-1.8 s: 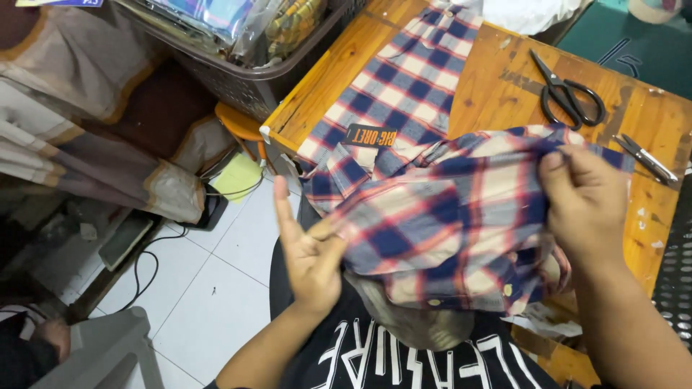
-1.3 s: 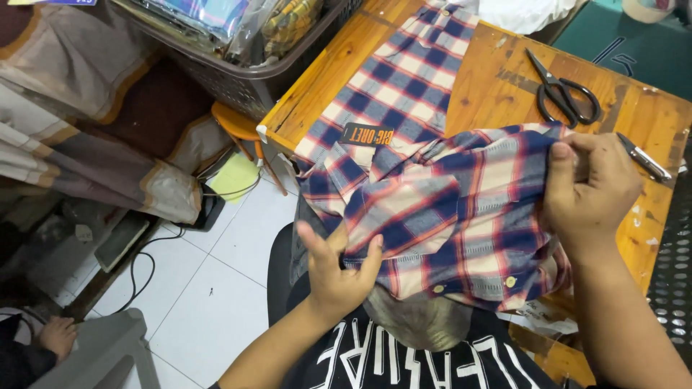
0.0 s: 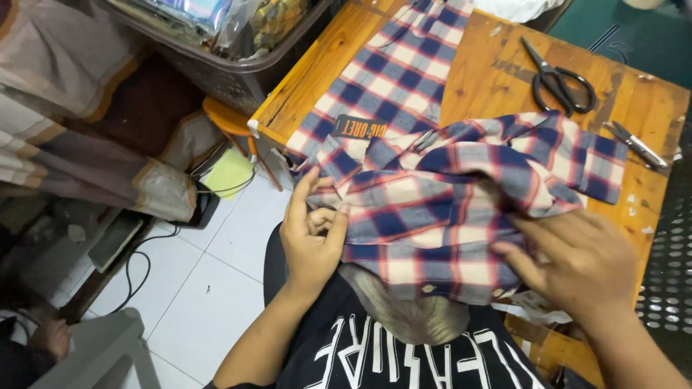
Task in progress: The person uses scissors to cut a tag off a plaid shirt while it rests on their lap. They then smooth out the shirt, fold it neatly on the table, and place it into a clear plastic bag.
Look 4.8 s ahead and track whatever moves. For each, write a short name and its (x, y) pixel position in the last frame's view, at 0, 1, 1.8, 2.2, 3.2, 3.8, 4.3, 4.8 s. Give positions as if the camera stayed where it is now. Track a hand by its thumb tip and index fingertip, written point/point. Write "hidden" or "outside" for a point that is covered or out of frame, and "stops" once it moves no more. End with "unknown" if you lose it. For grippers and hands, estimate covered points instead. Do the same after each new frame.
navy, cream and red plaid shirt: (443, 189) (453, 176) (442, 180) (450, 183) (410, 152) (422, 162) (418, 162) (419, 167)
left hand: (344, 206)/(315, 171) (407, 207)/(399, 209) (379, 188)/(378, 177) (355, 182)/(348, 162) (247, 125)/(234, 129) (306, 169)/(303, 163) (436, 228)/(429, 165) (430, 232)/(426, 166)
right hand: (491, 242)/(515, 222) (511, 175)/(517, 144) (509, 180)/(510, 149) (509, 182)/(510, 151) (474, 223)/(488, 166) (500, 219)/(506, 169) (435, 211)/(437, 197) (463, 191)/(460, 186)

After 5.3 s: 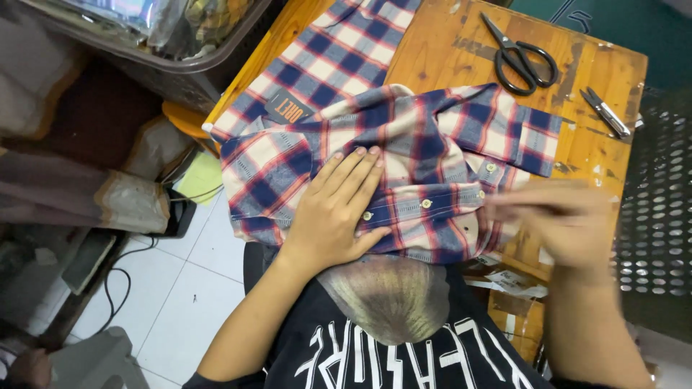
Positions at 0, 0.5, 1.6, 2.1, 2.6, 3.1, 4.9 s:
navy, cream and red plaid shirt: (384, 162) (383, 160) (187, 208) (214, 286) (284, 309) (303, 228) (326, 7)
left hand: (392, 228)/(382, 164) (387, 223)/(378, 165) (267, 279)/(269, 282) (223, 279)/(230, 242) (272, 321)/(267, 292) (180, 116)/(176, 90) outside
right hand: (502, 207)/(495, 200) (455, 164)/(436, 167) (522, 81)/(539, 47) (427, 96)/(418, 80) (264, 239)/(256, 225) (343, 101)/(334, 79) outside

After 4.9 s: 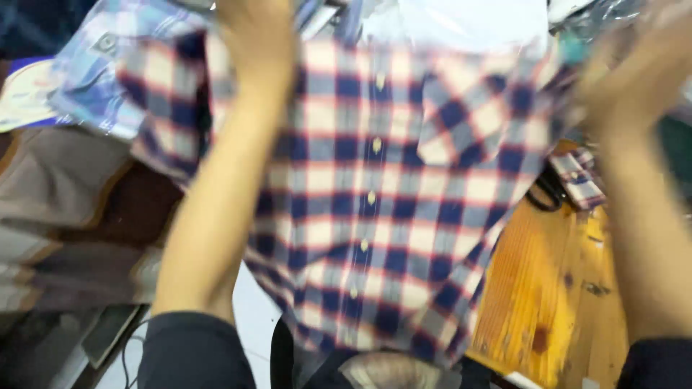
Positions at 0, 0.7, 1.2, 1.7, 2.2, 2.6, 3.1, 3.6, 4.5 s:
navy, cream and red plaid shirt: (373, 184) (382, 171) (388, 189) (396, 192) (395, 183) (397, 184) (403, 204) (413, 237) (410, 207)
left hand: (363, 78)/(352, 67) (382, 201)/(388, 154) (395, 195)/(389, 144) (387, 186)/(385, 154) (383, 176)/(377, 152) (387, 174)/(377, 136) (391, 210)/(400, 177) (432, 250)/(432, 207) (383, 161)/(384, 128)
right hand: (626, 26)/(636, 28) (395, 181)/(396, 144) (430, 195)/(430, 161) (437, 199)/(434, 171) (433, 194)/(445, 157) (463, 175)/(483, 152) (451, 214)/(443, 179) (454, 231)/(458, 196) (527, 265)/(547, 242)

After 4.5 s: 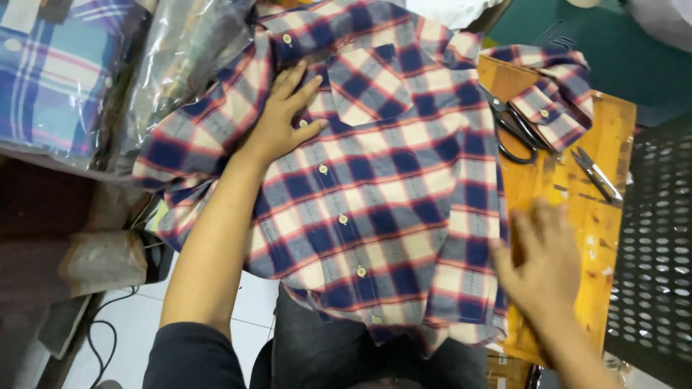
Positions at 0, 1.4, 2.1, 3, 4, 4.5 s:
navy, cream and red plaid shirt: (362, 178) (384, 203) (390, 212) (390, 218) (384, 204) (389, 215)
left hand: (325, 122)/(319, 79) (373, 230)/(360, 183) (348, 179)/(356, 149) (372, 211)/(376, 189) (464, 320)/(423, 268) (425, 335)/(418, 337)
right hand: (494, 243)/(516, 212) (569, 245)/(604, 229) outside (534, 317)/(560, 301) (549, 287)/(536, 272) (607, 277)/(610, 258)

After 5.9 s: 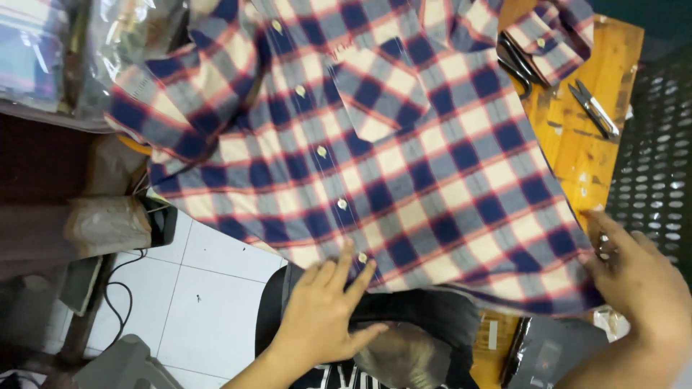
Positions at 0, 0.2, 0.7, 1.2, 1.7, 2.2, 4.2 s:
navy, cream and red plaid shirt: (368, 157) (364, 148) (381, 128) (358, 116) (365, 137) (344, 112) (332, 113)
black-handled scissors: (516, 65) (516, 65) (516, 65) (516, 65) (505, 51) outside outside
left hand: (387, 326)/(372, 262) (373, 250)/(365, 213) (347, 183)/(336, 130) (336, 165)/(334, 147) (314, 149)/(295, 133) (319, 159)/(282, 141) (320, 169)/(297, 163)
right hand: (585, 258)/(593, 211) (510, 208)/(540, 163) (579, 42)/(610, 40) (400, 194)/(389, 195) (495, 77)/(508, 31) outside outside

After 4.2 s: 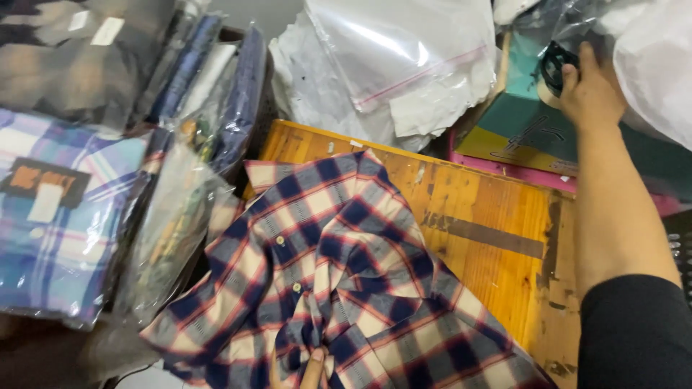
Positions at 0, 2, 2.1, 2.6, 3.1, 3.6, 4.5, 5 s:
navy, cream and red plaid shirt: (335, 286) (496, 145) (521, 261) (442, 287) (430, 345) (413, 362) (414, 327) (422, 331)
right hand: (570, 66)/(584, 44) outside (659, 367)/(672, 346) outside outside outside (573, 287)/(587, 258) (571, 245)/(597, 221)

